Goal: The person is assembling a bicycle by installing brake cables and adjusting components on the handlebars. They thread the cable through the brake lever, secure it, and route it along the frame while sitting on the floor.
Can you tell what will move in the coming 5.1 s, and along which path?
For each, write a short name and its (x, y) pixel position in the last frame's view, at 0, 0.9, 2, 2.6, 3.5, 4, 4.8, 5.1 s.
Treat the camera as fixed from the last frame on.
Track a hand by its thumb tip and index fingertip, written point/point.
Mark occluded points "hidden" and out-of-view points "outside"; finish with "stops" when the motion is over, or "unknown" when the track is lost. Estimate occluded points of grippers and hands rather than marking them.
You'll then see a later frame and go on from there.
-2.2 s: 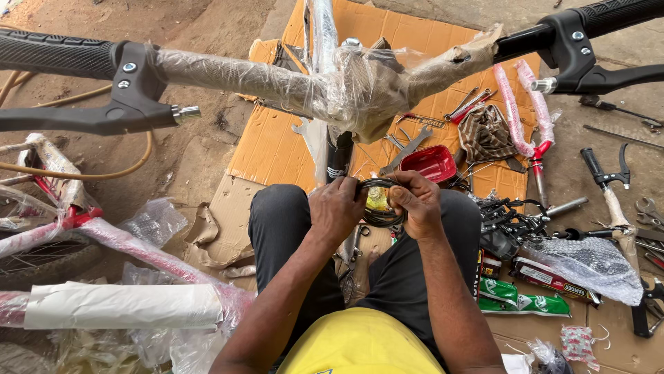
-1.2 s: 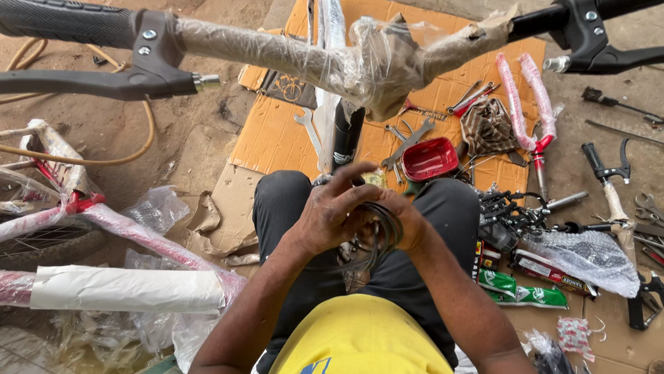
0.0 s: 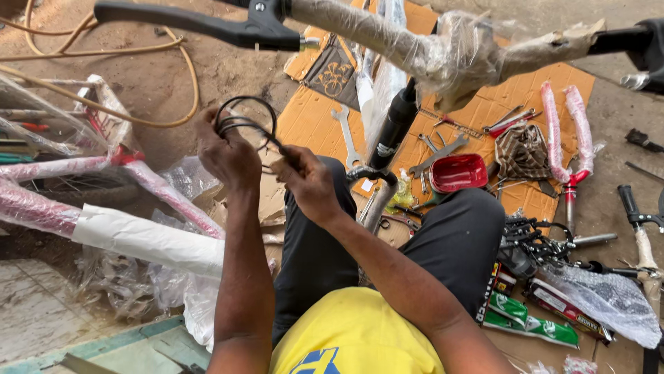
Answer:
black brake cable housing: (254, 119) (322, 150) (398, 205) (370, 209) (324, 226) (391, 305) (414, 306) (420, 298)
black brake cable: (247, 127) (286, 175) (335, 134) (335, 134) hidden hidden hidden hidden
left hand: (223, 119)/(222, 116) (245, 171)/(240, 140) (381, 222)/(380, 212) (379, 206)/(385, 195) (430, 261)/(426, 212) (491, 219)/(490, 207) (593, 150)/(595, 130) outside/(653, 80)
right hand: (278, 167)/(280, 153) (400, 161)/(400, 155) (437, 183)/(424, 175) (367, 203)/(362, 193) (475, 232)/(455, 221) (485, 236)/(469, 218) (514, 230)/(505, 217) (518, 222)/(507, 210)

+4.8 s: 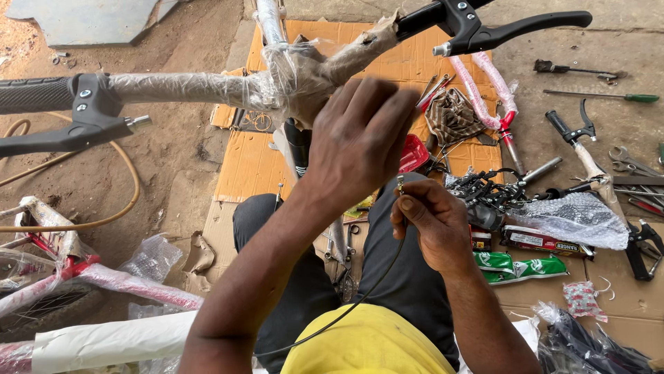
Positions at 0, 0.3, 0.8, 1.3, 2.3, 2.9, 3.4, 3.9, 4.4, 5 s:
black brake cable housing: (348, 310) (353, 299) (362, 265) (365, 272) (367, 262) (411, 219) (370, 257) (382, 260) (382, 258) (349, 235)
thin steel inner brake wire: hidden hidden hidden hidden hidden (477, 68) (458, 68) (439, 69) (426, 71) (427, 78)
left hand: (414, 118)/(408, 100) (444, 44)/(434, 43) (414, 39)/(415, 75) (441, 121)/(434, 98) (468, 53)/(461, 6) (471, 47)/(454, 8) (403, 68)/(418, 27) (427, 46)/(420, 62) (410, 34)/(404, 69) (413, 66)/(407, 45)
right hand: (408, 203)/(398, 194) (410, 194)/(400, 186) (461, 126)/(453, 123) (431, 144)/(434, 120) (481, 77)/(488, 73) (486, 79)/(474, 73) (430, 88)/(429, 75) (423, 108)/(417, 85) (418, 114)/(405, 96) (406, 112)/(391, 108)

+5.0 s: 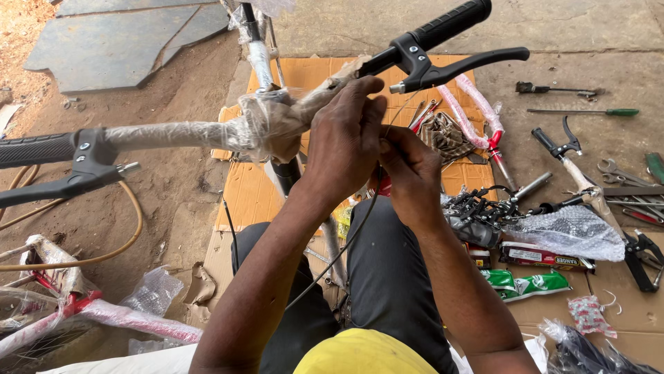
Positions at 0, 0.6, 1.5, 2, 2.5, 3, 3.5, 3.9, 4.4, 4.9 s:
black brake cable housing: (334, 262) (334, 252) (215, 250) (215, 247) (211, 251) (225, 263) (216, 241) (196, 242) (340, 184) (378, 207)
thin steel inner brake wire: (399, 110) (412, 112) (426, 197) (421, 205) (414, 229) (511, 241) (453, 235) (378, 124) (380, 167) (417, 204)
plastic-wrapped handlebar with brake levers: (270, 127) (270, 127) (270, 127) (270, 127) (270, 127) (270, 127) (270, 127) (280, 121) (241, 142) (241, 142)
left hand: (383, 102)/(377, 83) (397, 107)/(388, 87) (376, 228)/(393, 206) (378, 219)/(389, 202) (403, 245)/(413, 232) (452, 264)/(454, 246) (425, 244)/(426, 233) (354, 159)/(357, 144) (322, 186)/(320, 177) (374, 205)/(370, 201)
right hand: (382, 143)/(368, 139) (392, 152)/(383, 148) (447, 98)/(442, 100) (455, 138)/(451, 132) (428, 245)/(421, 225) (547, 235)/(551, 231) (471, 258)/(478, 227) (369, 114)/(368, 112) (414, 168)/(412, 162) (456, 213)/(450, 203)

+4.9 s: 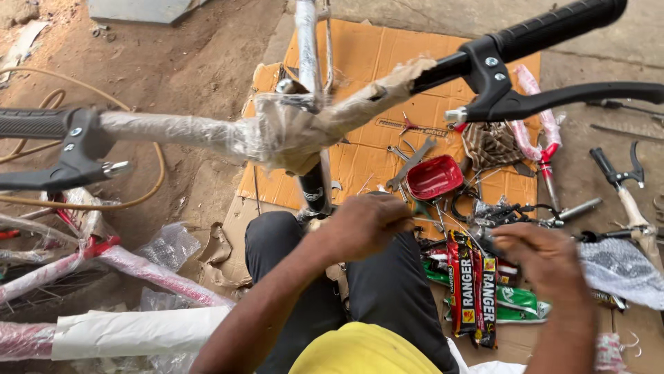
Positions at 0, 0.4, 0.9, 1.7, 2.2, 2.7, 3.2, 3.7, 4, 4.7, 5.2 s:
black brake cable housing: (412, 218) (421, 229) (371, 236) (290, 247) stops
thin steel inner brake wire: (456, 223) (490, 241) (529, 257) (577, 153) (567, 147) (562, 141) (555, 131) (548, 120) (526, 110) (377, 135) (379, 122)
plastic-wrapped handlebar with brake levers: (288, 135) (288, 135) (288, 135) (272, 133) (285, 119) (287, 118) (288, 114) (292, 110) (294, 107) (304, 125) (304, 125)
left hand: (411, 226)/(407, 219) (428, 237)/(426, 229) (461, 249)/(475, 216) (547, 82)/(535, 30) (560, 87)/(546, 22) (555, 89)/(541, 20) (557, 89)/(538, 23) (558, 89)/(537, 24) (557, 86)/(534, 24) (265, 201)/(266, 196) (270, 204)/(275, 192)
right hand: (500, 243)/(495, 231) (513, 256)/(510, 243) (616, 239)/(627, 230) (637, 172)/(652, 160) (622, 158)/(641, 148) (617, 158)/(636, 146) (603, 145)/(622, 128) (589, 123)/(605, 110) (552, 114)/(563, 105) (545, 115)/(561, 106) (517, 129)/(520, 121)

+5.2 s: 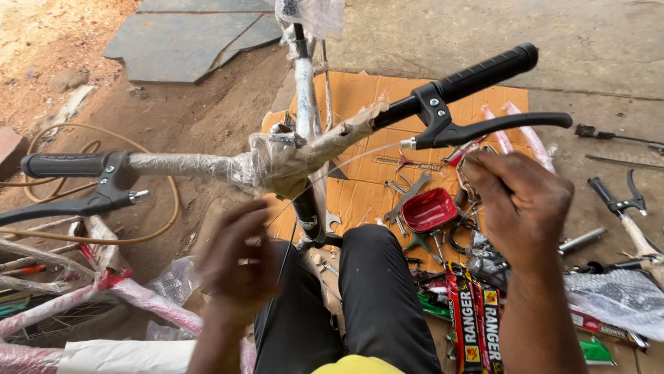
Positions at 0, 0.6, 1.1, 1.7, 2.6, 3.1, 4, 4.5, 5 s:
thin steel inner brake wire: (348, 163) (343, 176) (320, 181) (370, 158) (389, 146) (385, 146) (398, 174) (328, 182) (289, 212)
plastic-wrapped handlebar with brake levers: (275, 166) (275, 166) (275, 166) (291, 162) (299, 158) (296, 159) stops
left hand: (254, 235)/(257, 224) (229, 237)/(228, 237) (311, 268)/(299, 256) (432, 136)/(445, 144) (451, 123)/(456, 149) (452, 121)/(455, 152) (373, 173)/(396, 195) (317, 179)/(371, 188) (312, 214)/(293, 215)
right hand: (466, 168)/(468, 161) (567, 217)/(567, 205) (520, 171)/(506, 160) (485, 158)/(479, 153) (478, 149)/(475, 148) (473, 138)/(472, 147) (520, 157)/(511, 153) (486, 143)/(455, 69) (502, 173)/(481, 76)

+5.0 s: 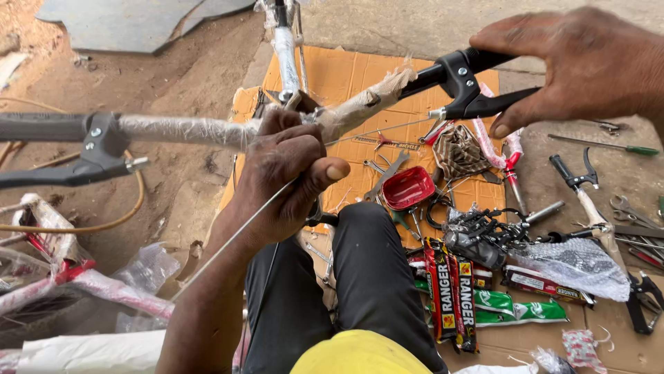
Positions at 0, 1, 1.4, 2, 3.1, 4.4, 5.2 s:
black brake cable housing: (270, 272) (254, 281) (256, 279) (267, 244) (183, 286) (226, 277) (262, 265)
thin steel inner brake wire: (290, 184) (352, 133) (352, 133) (352, 133) (346, 137) (332, 83) (292, 98)
plastic-wrapped handlebar with brake levers: (290, 130) (310, 121) stops
left hand: (341, 171)/(310, 179) (272, 251)/(259, 256) (239, 237)/(232, 251) (271, 231)/(262, 233) (192, 279)/(184, 264) (243, 275)/(245, 270) (269, 267)/(266, 264)
right hand: (502, 140)/(485, 44) outside outside outside (236, 185)/(245, 172) (282, 199)/(264, 203) (284, 192)/(284, 191)

